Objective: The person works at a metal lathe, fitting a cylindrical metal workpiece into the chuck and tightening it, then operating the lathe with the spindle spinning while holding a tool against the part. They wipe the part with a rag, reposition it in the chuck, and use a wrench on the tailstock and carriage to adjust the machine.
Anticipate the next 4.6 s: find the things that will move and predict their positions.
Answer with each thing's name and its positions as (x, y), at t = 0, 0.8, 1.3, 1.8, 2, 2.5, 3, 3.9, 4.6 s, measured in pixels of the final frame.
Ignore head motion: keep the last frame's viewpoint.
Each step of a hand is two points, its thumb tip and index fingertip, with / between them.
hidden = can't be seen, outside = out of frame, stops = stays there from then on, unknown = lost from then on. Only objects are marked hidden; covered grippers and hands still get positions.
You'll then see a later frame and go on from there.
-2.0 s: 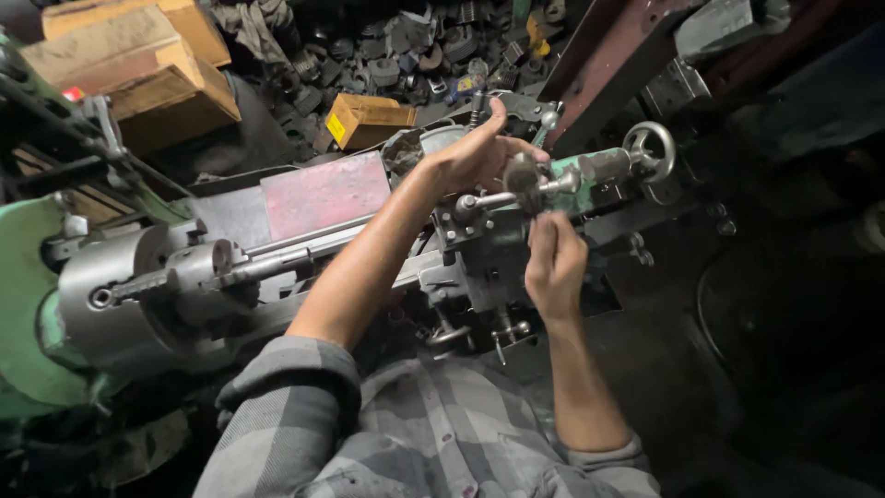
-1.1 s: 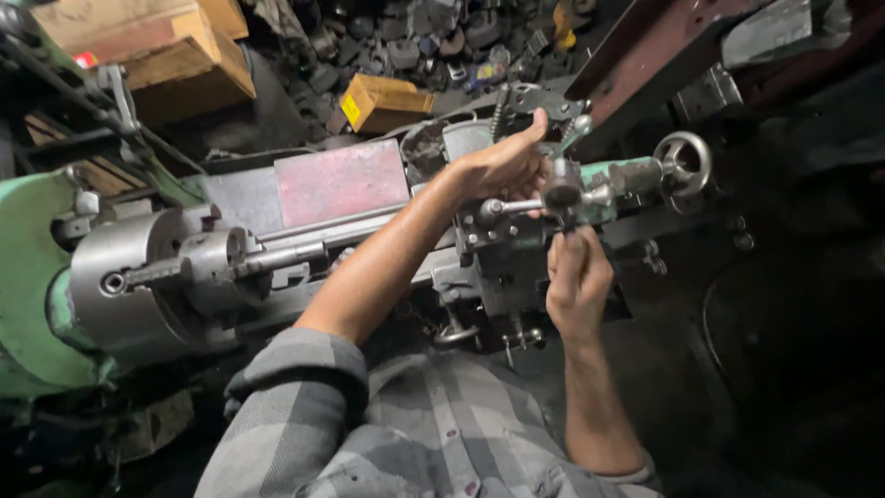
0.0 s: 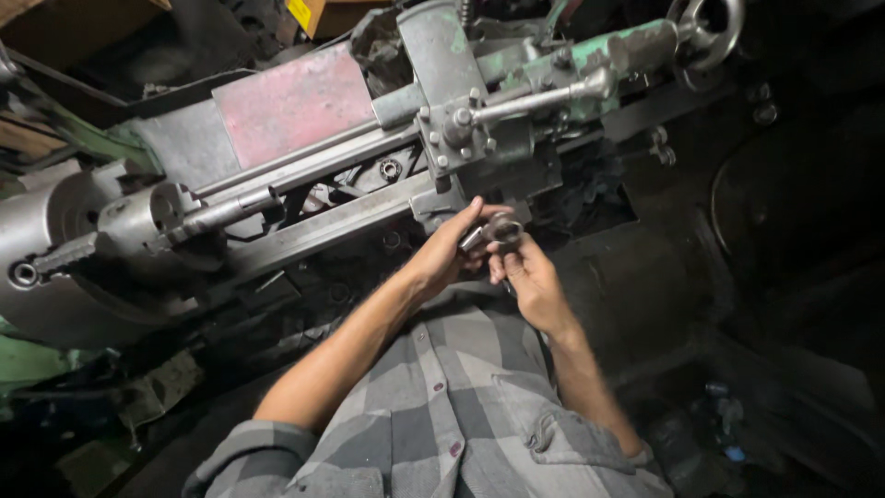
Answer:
steel connecting rod with ring end: (505, 246) (521, 260) (517, 257) (568, 240) (553, 241) (562, 237) (569, 237) (565, 237) (556, 240)
smooth steel cylindrical pin: (473, 238) hidden hidden (486, 220) (489, 219) (496, 220) hidden hidden hidden
left hand: (477, 203)/(509, 219) (496, 234)/(494, 235) (503, 257)/(505, 239) (487, 239)/(487, 227) (478, 237)/(482, 232) (477, 235)/(492, 216) (487, 238)/(516, 204) (491, 234)/(521, 209) (488, 247)/(518, 221)
right hand: (509, 256)/(494, 250) (531, 259)/(521, 276) (522, 256)/(510, 266) (571, 243)/(555, 259) (562, 242)/(545, 257) (568, 237)/(553, 251) (574, 235)/(557, 250) (571, 237)/(554, 250) (546, 246)/(547, 229)

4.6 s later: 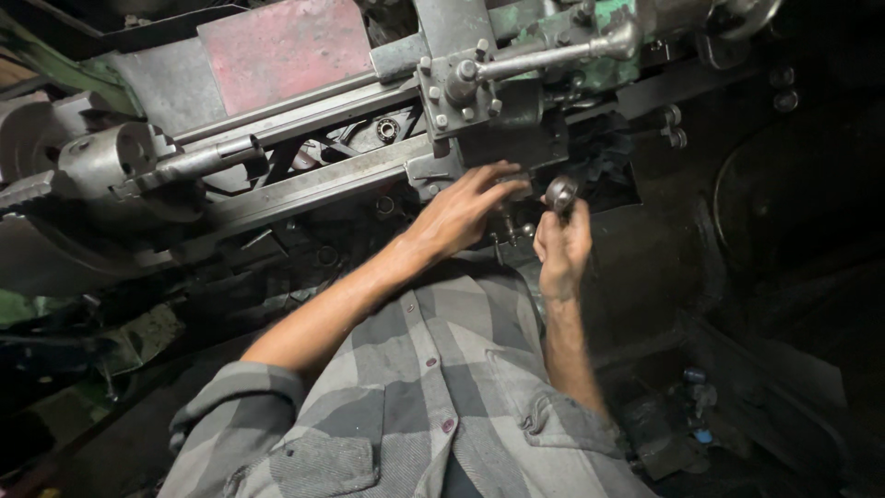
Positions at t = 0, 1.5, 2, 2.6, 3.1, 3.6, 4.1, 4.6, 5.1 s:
steel connecting rod with ring end: (561, 208) (349, 240) (341, 216) (284, 154) (306, 131) (298, 131) (289, 142) (293, 143) (283, 137)
small strip of emery cloth: hidden (278, 299) (279, 179) (222, 181) hidden hidden hidden hidden hidden
left hand: (488, 211)/(522, 183) (255, 323)/(262, 308) (268, 198)/(250, 143) (252, 216)/(250, 154) (249, 201)/(229, 157) (253, 155)/(241, 147) (271, 155)/(247, 130) (248, 144)/(249, 124) (264, 138)/(249, 131)
right hand: (550, 214)/(553, 195) (339, 249)/(340, 223) (329, 227)/(333, 199) (252, 164)/(251, 133) (265, 145)/(280, 117) (302, 123)/(286, 100) (280, 157)/(281, 113) (292, 144)/(289, 122) (285, 143)/(274, 124)

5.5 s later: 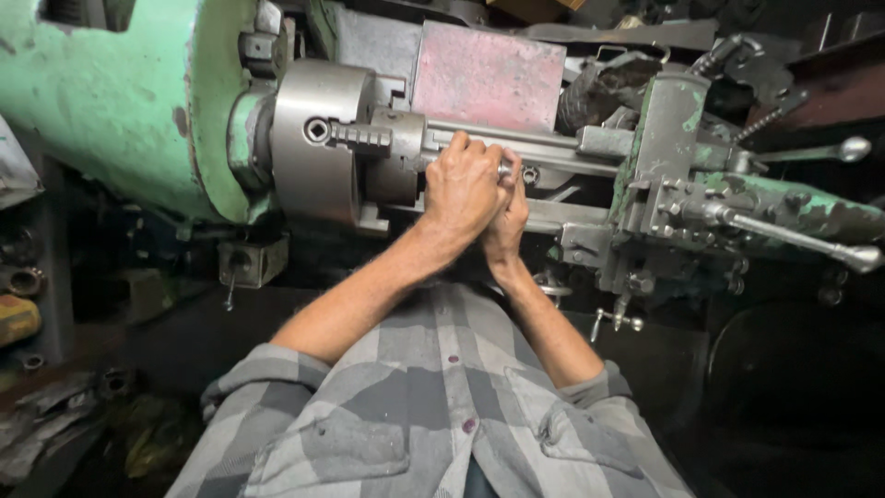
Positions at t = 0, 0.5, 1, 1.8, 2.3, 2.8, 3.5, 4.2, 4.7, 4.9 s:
steel connecting rod with ring end: (506, 170) (504, 168) (499, 178) (504, 187) (502, 189) (501, 189) (495, 189) (480, 196) (492, 189) (492, 189)
small metal switch lever: (230, 293) (230, 293) (230, 293) (230, 293) (244, 272) (253, 263) stops
left hand: (505, 174)/(493, 162) (509, 163)/(490, 157) (486, 172)/(483, 158) (461, 228)/(481, 212) (270, 274)/(223, 241) (281, 259)/(218, 239) (281, 255)/(217, 242) stops
right hand: (502, 177)/(502, 151) (508, 177)/(504, 149) (491, 190)/(489, 168) (504, 191)/(485, 202) (504, 196)/(485, 218) (499, 194)/(480, 219) (495, 196)/(474, 216) (487, 193)/(480, 211) (495, 189)/(485, 210) (496, 185)/(490, 209)

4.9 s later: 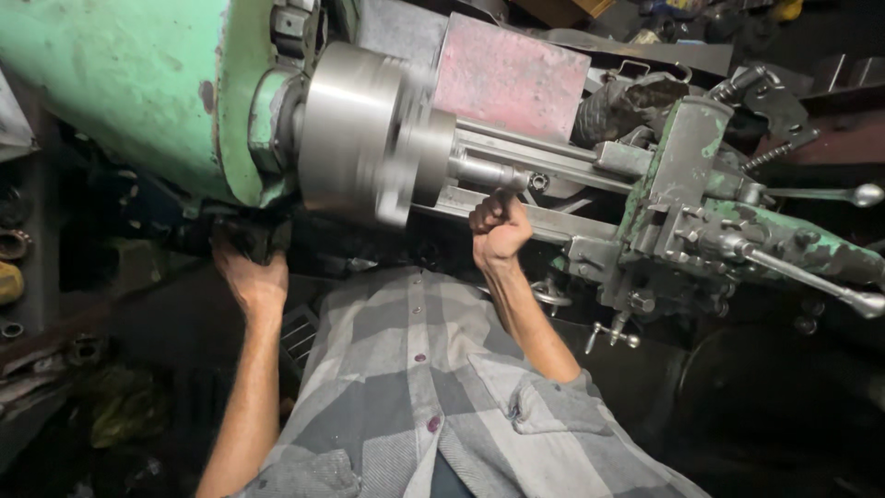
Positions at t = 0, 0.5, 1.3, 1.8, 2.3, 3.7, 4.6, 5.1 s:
steel connecting rod with ring end: (506, 195) (507, 196) (506, 194) (511, 193) (513, 191) (654, 346) (454, 351) (477, 344)
left hand: (282, 240)/(217, 224) (280, 244)/(216, 223) (282, 245)/(216, 229) (282, 243)/(216, 228) (274, 248)/(222, 224) (347, 363)/(342, 351) (455, 367)/(463, 370) (472, 347)/(483, 349)
right hand: (512, 191)/(502, 215) (510, 193)/(502, 215) (516, 186)/(496, 205) (519, 184)/(502, 198) (529, 177)/(509, 187) (675, 338)/(620, 339) (658, 363)/(640, 352) (706, 327)/(693, 329)

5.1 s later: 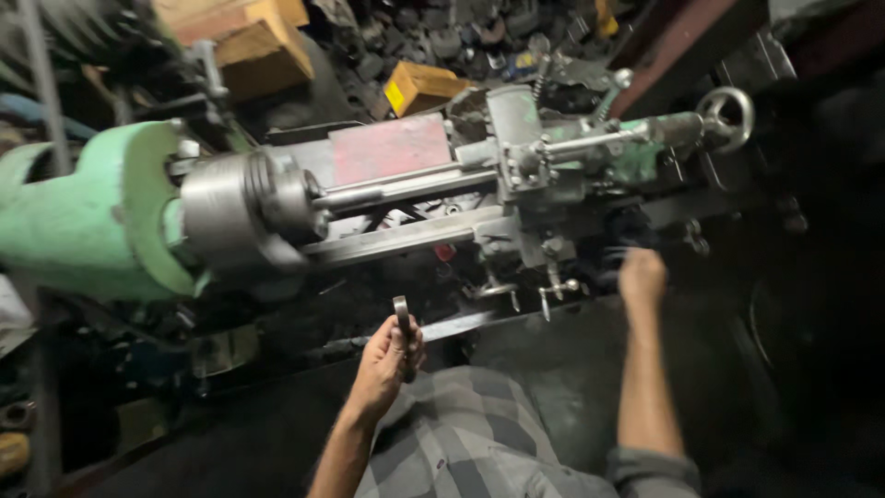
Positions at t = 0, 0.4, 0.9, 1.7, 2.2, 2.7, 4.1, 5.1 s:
steel connecting rod with ring end: (404, 326) (351, 349) (322, 419) (327, 366) (333, 383) hidden (365, 340) (390, 373)
dark grey rag: (625, 246) (628, 340) (359, 418) (329, 460) (336, 429) (409, 392) (553, 347) (378, 460)
left hand: (397, 328)/(416, 332) (334, 354)/(372, 357) (295, 437)/(349, 409) (310, 371)/(336, 363) (317, 391)/(355, 380) (377, 404)/(375, 379) (363, 353)/(375, 351) (390, 386)/(392, 363)
right hand: (636, 242)/(633, 252) (663, 334)/(665, 306) (379, 425)/(364, 416) (393, 455)/(404, 485) (364, 444)/(367, 413) (417, 394)/(427, 406) (590, 393)/(569, 366) (412, 403)/(405, 382)

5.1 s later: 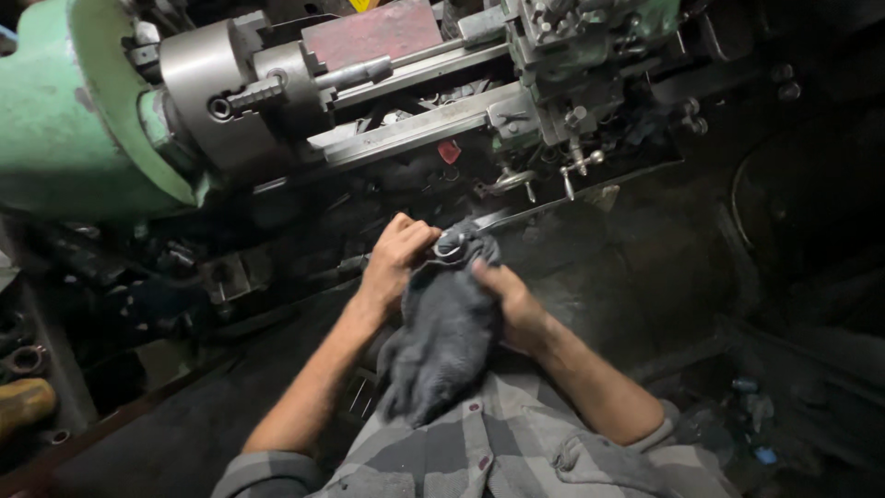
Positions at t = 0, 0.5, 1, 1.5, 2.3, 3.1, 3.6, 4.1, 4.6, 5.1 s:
steel connecting rod with ring end: (438, 249) (454, 241) (391, 186) (473, 178) (516, 130) (491, 143) (481, 178) (479, 164) (470, 153) (470, 124)
smooth steel cylindrical pin: hidden hidden hidden hidden hidden hidden (583, 116) (522, 114) (485, 128) (492, 113)
small needle roller bearing: (577, 113) (577, 113) (577, 113) (577, 113) (576, 93) (494, 125) (482, 165) (482, 154) hidden hidden
dark grey rag: (442, 329) (460, 282) (626, 212) (650, 107) stops
left hand: (439, 263)/(440, 238) (453, 261)/(442, 247) (370, 183)/(405, 193) (465, 176)/(485, 190) (515, 127)/(522, 110) (492, 138)/(482, 119) (484, 162)/(486, 158) (491, 158)/(485, 141) (486, 158)/(469, 132) (483, 136)/(466, 100)
right hand: (465, 275)/(452, 260) (493, 230)/(466, 242) (662, 184)/(664, 177) (598, 109)/(607, 91) (577, 108)/(586, 70) (514, 126)/(508, 90) (576, 121)/(575, 102) (523, 125)/(515, 104) (492, 134)/(488, 116) (497, 125)/(496, 104)

